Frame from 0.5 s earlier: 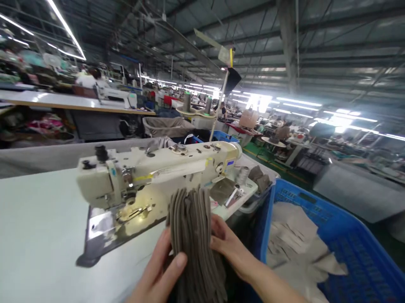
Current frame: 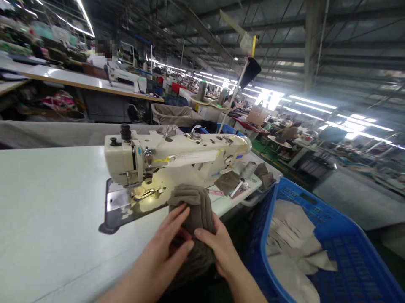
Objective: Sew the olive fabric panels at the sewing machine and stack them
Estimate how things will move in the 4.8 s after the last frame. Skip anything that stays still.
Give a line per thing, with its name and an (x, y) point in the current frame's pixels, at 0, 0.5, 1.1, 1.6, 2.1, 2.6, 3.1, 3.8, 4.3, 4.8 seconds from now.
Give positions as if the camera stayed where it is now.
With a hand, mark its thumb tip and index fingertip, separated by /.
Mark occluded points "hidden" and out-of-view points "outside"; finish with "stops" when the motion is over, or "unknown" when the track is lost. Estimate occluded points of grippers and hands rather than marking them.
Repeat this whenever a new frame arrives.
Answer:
stack of olive fabric panels: (192, 227) (188, 236) (189, 201) (193, 187) (196, 193) (190, 191) stops
olive fabric panel with label: hidden hidden hidden hidden hidden (125, 263) (94, 248) (113, 248) stops
pink thread snips: (216, 193) (216, 193) (208, 192) (227, 191) (224, 207) (175, 237) (168, 243) (169, 241) (160, 245) (198, 248)
left hand: (186, 235)/(191, 208) (177, 207)/(177, 187) (191, 233)/(186, 202) (198, 195)/(192, 190) (192, 182)/(196, 180) (120, 216)/(125, 213) (84, 208)/(82, 214) (101, 214)/(99, 219) (102, 212)/(101, 218) (104, 210)/(103, 216)
right hand: (192, 234)/(195, 212) (200, 231)/(194, 211) (206, 192)/(203, 191) (228, 189)/(225, 190) (219, 200)/(215, 194) (147, 254)/(148, 251) (136, 269)/(141, 252) (157, 241)/(155, 237) (165, 243)/(155, 246) (184, 244)/(184, 251)

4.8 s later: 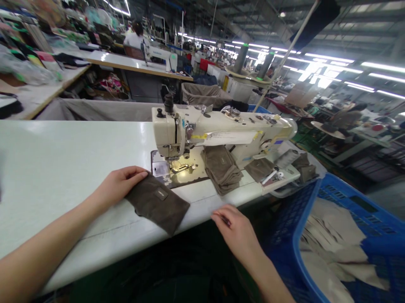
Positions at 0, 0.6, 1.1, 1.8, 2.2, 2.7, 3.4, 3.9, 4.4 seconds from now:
olive fabric panel with label: (158, 203) (155, 204) (158, 207) (159, 205) (161, 203) (160, 202) (160, 203) (161, 196) (160, 194)
pink thread snips: (225, 221) (197, 205) (193, 228) (186, 243) (183, 237) (181, 236) (178, 232) (181, 238) (182, 236)
left hand: (151, 174)/(149, 178) (146, 172)/(145, 178) (163, 169)/(161, 174) (163, 170)/(161, 174) (165, 167)/(160, 173) (165, 166)/(160, 172) (162, 173)/(163, 170) (161, 208)/(176, 196) (158, 233)/(174, 225)
right hand: (215, 214)/(214, 220) (186, 202)/(189, 207) (182, 227)/(179, 230) (186, 226)/(178, 233) (184, 227)/(179, 229) (182, 228)/(178, 229) (179, 229)/(178, 227) (185, 233)/(176, 225) (183, 231)/(176, 224)

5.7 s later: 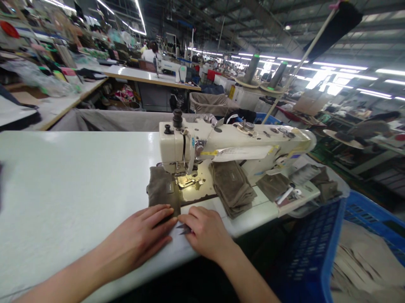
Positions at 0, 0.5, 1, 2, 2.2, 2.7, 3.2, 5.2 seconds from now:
olive fabric panel with label: (163, 193) (162, 182) (161, 174) (156, 162) (155, 162) (151, 162) (142, 195) hidden
pink thread snips: (185, 230) (184, 216) (181, 205) (182, 208) (182, 208) (182, 207) (183, 215) (263, 210)
left hand: (168, 236)/(179, 222) (168, 220)/(178, 211) (169, 207)/(177, 198) (170, 191)/(176, 186) (169, 191)/(176, 186) (169, 191)/(170, 177) (156, 245)/(161, 216) (162, 214)/(162, 226)
right hand: (185, 228)/(179, 221) (186, 215)/(178, 208) (184, 204)/(177, 197) (184, 206)/(178, 196) (184, 206)/(179, 195) (187, 206)/(180, 198) (186, 214)/(174, 204) (249, 197)/(239, 190)

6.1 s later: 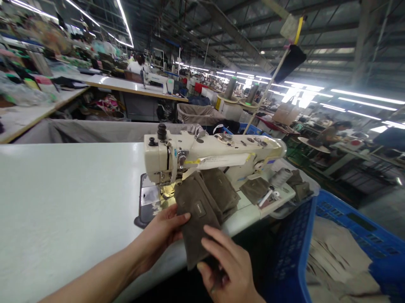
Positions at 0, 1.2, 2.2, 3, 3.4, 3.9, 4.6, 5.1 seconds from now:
olive fabric panel with label: (196, 217) (153, 252) (148, 237) (146, 237) (145, 237) (145, 237) (154, 249) (149, 251)
pink thread snips: (220, 276) (198, 254) (194, 248) (191, 244) (189, 245) (188, 243) (197, 238) (199, 261)
left hand: (197, 216)/(195, 207) (143, 212)/(144, 205) (152, 195)/(149, 198) (176, 235)/(177, 240) (174, 232)/(174, 239) (175, 233)/(173, 241) (164, 235)/(161, 235) (144, 205)/(142, 211)
right hand: (209, 259)/(207, 246) (179, 255)/(183, 263) (179, 250)/(184, 251) (180, 243)/(183, 238) (180, 243)/(181, 253) (177, 241)/(180, 254) (185, 231)/(187, 241) (187, 256)/(185, 258)

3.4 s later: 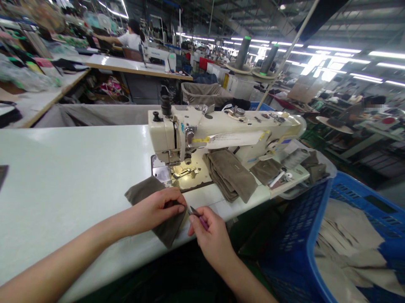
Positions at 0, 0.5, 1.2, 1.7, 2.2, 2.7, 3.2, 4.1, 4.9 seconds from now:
olive fabric panel with label: (158, 210) (157, 210) (164, 221) (160, 223) (162, 218) (161, 211) (161, 210) (160, 198) (159, 188)
pink thread snips: (199, 218) (198, 216) (206, 212) (209, 232) (195, 248) (185, 241) (185, 240) (186, 246) (182, 226)
left hand: (185, 207)/(185, 213) (186, 208)/(184, 214) (175, 209)/(173, 209) (155, 183)/(153, 188) (168, 177)/(165, 181) (165, 172)/(162, 177) (166, 172)/(160, 177) (163, 244)/(180, 235) (165, 230)/(179, 222)
right hand: (191, 216)/(192, 225) (188, 215)/(191, 226) (195, 206)/(197, 215) (198, 227)/(197, 229) (200, 242)/(184, 242) (188, 239)/(181, 237) (187, 239)/(182, 238) (193, 243)/(179, 234) (189, 226)/(177, 221)

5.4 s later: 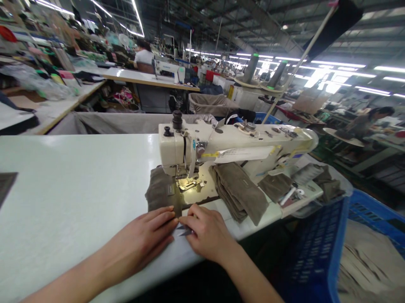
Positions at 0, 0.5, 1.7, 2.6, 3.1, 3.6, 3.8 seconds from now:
olive fabric panel with label: (164, 194) (162, 183) (157, 164) (152, 165) (95, 183) stops
olive fabric panel with label: (246, 191) (246, 191) (246, 191) (235, 184) (232, 191) (170, 240) (163, 240)
pink thread snips: (186, 231) (185, 215) (185, 211) (239, 203) (261, 239) (217, 245) (210, 234)
left hand: (169, 236)/(182, 224) (171, 220)/(181, 210) (172, 191)/(178, 190) (169, 190)/(176, 187) (133, 225)/(146, 213) (159, 219)/(169, 209) (149, 207)/(157, 202)
right hand: (190, 230)/(179, 223) (187, 215)/(178, 209) (188, 212)/(179, 202) (234, 197)/(232, 197) (247, 221)/(246, 210) (194, 236)/(196, 222) (189, 233)/(193, 242)

